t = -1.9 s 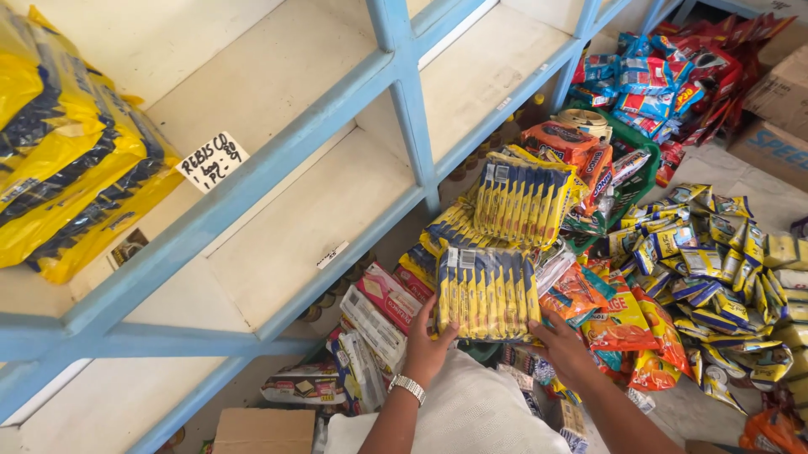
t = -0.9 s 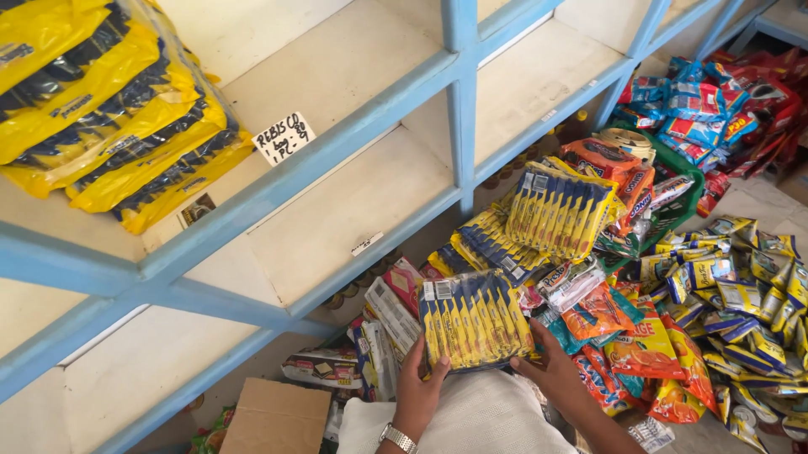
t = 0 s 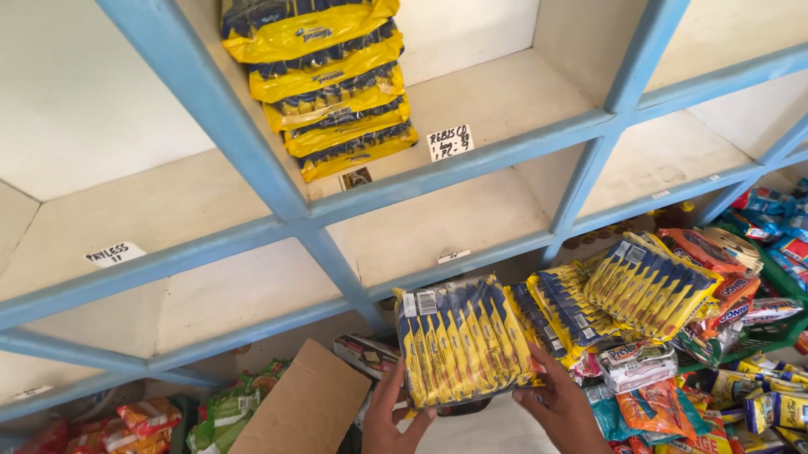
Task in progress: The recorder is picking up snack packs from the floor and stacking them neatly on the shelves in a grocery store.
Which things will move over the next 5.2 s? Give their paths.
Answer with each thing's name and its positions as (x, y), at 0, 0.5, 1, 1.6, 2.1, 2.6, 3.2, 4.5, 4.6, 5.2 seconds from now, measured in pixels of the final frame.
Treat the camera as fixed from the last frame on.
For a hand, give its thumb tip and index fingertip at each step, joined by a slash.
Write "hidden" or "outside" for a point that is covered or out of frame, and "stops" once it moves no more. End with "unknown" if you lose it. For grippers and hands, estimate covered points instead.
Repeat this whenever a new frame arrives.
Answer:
yellow and blue Hansel biscuit pack: (463, 342) (452, 327) (425, 253) (376, 139) (336, 28) outside outside outside outside outside
left hand: (431, 407)/(399, 356) (416, 403)/(377, 343) (384, 348)/(334, 291) (340, 247)/(275, 184) (310, 144)/(221, 73) (300, 96)/(212, 42) (305, 99)/(213, 51) (378, 56)/outside (380, 57)/outside (379, 58)/outside
right hand: (516, 397)/(528, 345) (520, 380)/(530, 326) (512, 311)/(525, 249) (477, 199)/(492, 130) (441, 86)/(454, 4) (422, 49)/outside (413, 9)/outside outside outside (497, 100)/(515, 63)

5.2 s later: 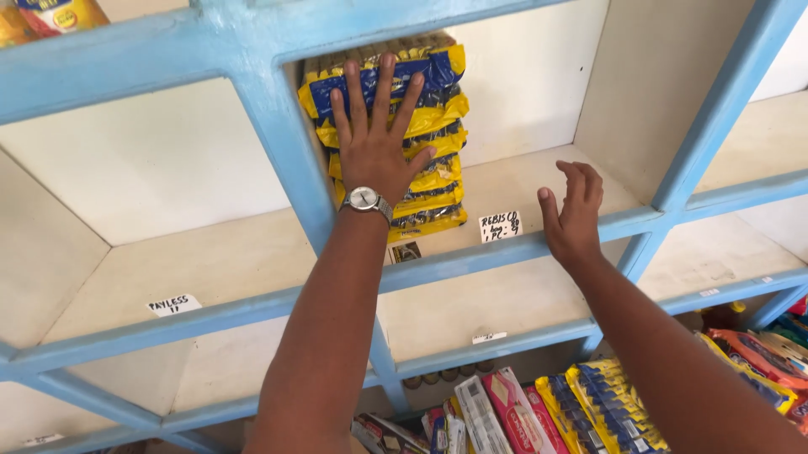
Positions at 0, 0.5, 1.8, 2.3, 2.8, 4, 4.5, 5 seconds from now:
left hand: (437, 150)/(421, 73) (439, 151)/(417, 73) (431, 175)/(401, 90) (440, 204)/(417, 141) (444, 302)/(419, 255) (439, 317)/(422, 257) (443, 325)/(421, 254) (486, 405)/(480, 352)
right hand: (540, 191)/(557, 161) (544, 182)/(560, 160) (541, 184)/(556, 161) (545, 180)/(556, 159) (538, 181)/(548, 163) (538, 223)/(540, 186) (557, 234)/(577, 192) (608, 398)/(620, 375)

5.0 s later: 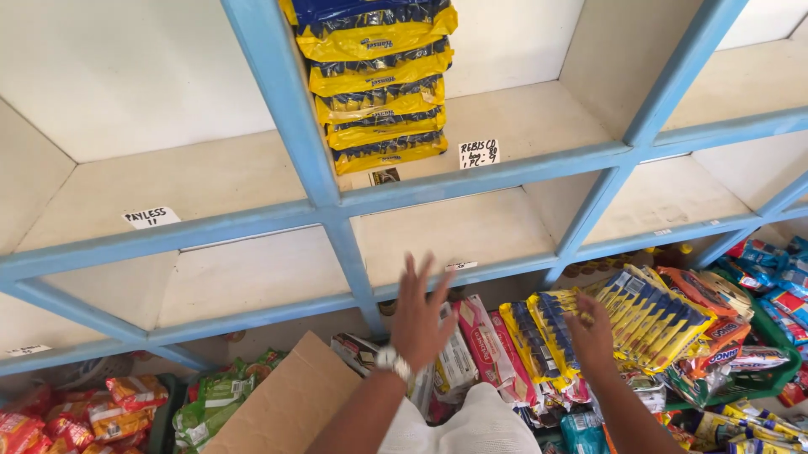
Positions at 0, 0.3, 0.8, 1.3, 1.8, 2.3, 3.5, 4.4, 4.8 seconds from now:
yellow and blue Hansel biscuit pack: (650, 318) (650, 318) (650, 318) (706, 291) (730, 289) (728, 311) (727, 334) (626, 357) (574, 360)
left hand: (455, 313)/(453, 267) (462, 429)/(473, 416) (504, 383)/(507, 358) (575, 369)/(579, 349) (578, 350)/(563, 325) (587, 348)/(579, 342) (594, 390)/(583, 355) (527, 383)/(509, 350) (494, 393)/(477, 365)
right hand: (566, 315)/(578, 295) (572, 361)/(587, 356) (629, 354)/(673, 382) (656, 350)/(676, 360) (673, 367)/(677, 371) (679, 392)/(676, 392) (680, 431)/(674, 429) (591, 414)/(610, 398) (561, 416)/(582, 386)

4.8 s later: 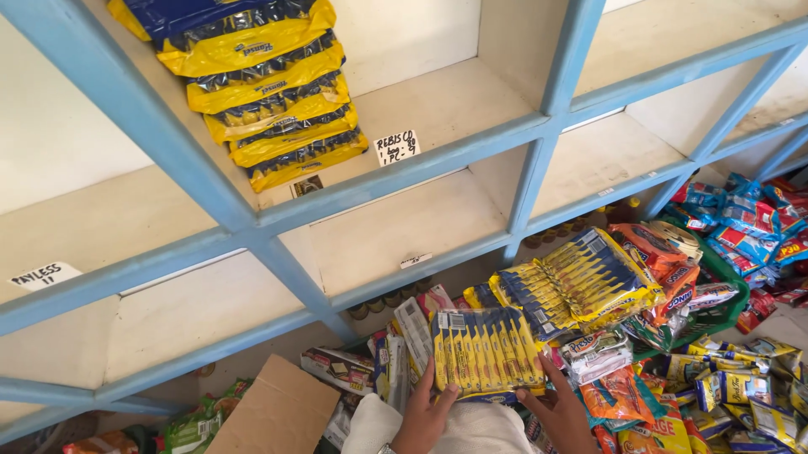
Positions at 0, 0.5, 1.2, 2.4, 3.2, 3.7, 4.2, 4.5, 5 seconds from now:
yellow and blue Hansel biscuit pack: (487, 353) (461, 339) (438, 309) (276, 61) (216, 31) outside outside outside outside
left hand: (452, 384)/(435, 359) (426, 393)/(401, 348) (397, 378)/(359, 329) (255, 183)/(144, 112) (164, 50)/(117, 9) outside (205, 41)/(202, 4) (238, 85)/(230, 3) (442, 153)/(435, 83)
right hand: (521, 394)/(540, 359) (503, 385)/(521, 346) (494, 357)/(517, 306) (382, 127)/(402, 29) (322, 7)/(337, 9) outside outside outside (524, 3)/outside

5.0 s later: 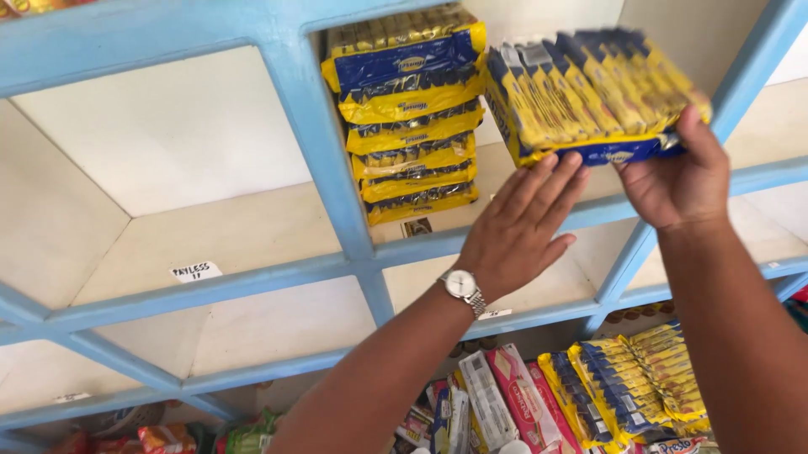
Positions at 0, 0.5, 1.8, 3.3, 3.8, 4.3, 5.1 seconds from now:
yellow and blue Hansel biscuit pack: (593, 98) (602, 130) (522, 159) (521, 170) stops
left hand: (574, 234)/(586, 173) (599, 250)/(601, 184) (526, 234)/(497, 174) (528, 231)/(488, 190) (510, 240)/(495, 199) (574, 453)/(567, 413) (657, 422)/(637, 385)
right hand: (693, 110)/(653, 83) (675, 130)/(652, 110) (558, 164)/(569, 158) (549, 179)/(566, 141) (665, 318)/(683, 296) (687, 445)/(713, 437) (701, 422)/(738, 447)

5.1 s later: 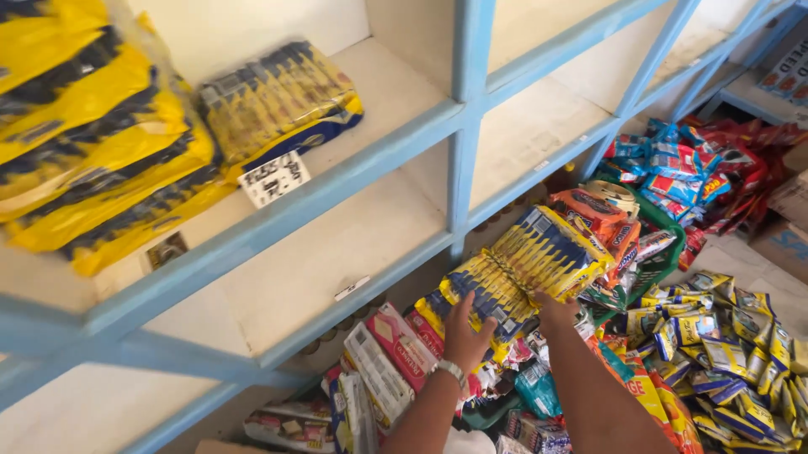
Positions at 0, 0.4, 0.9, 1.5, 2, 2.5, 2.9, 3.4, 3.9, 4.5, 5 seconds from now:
yellow and blue Hansel biscuit pack: (549, 256) (540, 254) (540, 253) (540, 253) (535, 270) (481, 331) (419, 359) (388, 318) (348, 253) (282, 119) (245, 88)
left hand: (493, 322)/(472, 295) (502, 272)/(484, 244) (500, 265)/(482, 238) (500, 269)/(488, 249) (507, 298)/(488, 278) (461, 366)/(436, 348) (402, 395)/(374, 381) (364, 402)/(326, 361) (312, 372)/(270, 314) (247, 238)/(191, 197) (225, 162)/(173, 138)
right hand: (538, 291)/(567, 297) (535, 297)/(552, 304) (539, 298)/(547, 303) (553, 297)/(558, 299) (566, 310)/(576, 305) (530, 356)/(541, 343) (463, 388)/(474, 340) (457, 353)/(479, 297) (444, 286)/(466, 210) (381, 170)/(401, 85) (319, 107)/(333, 45)

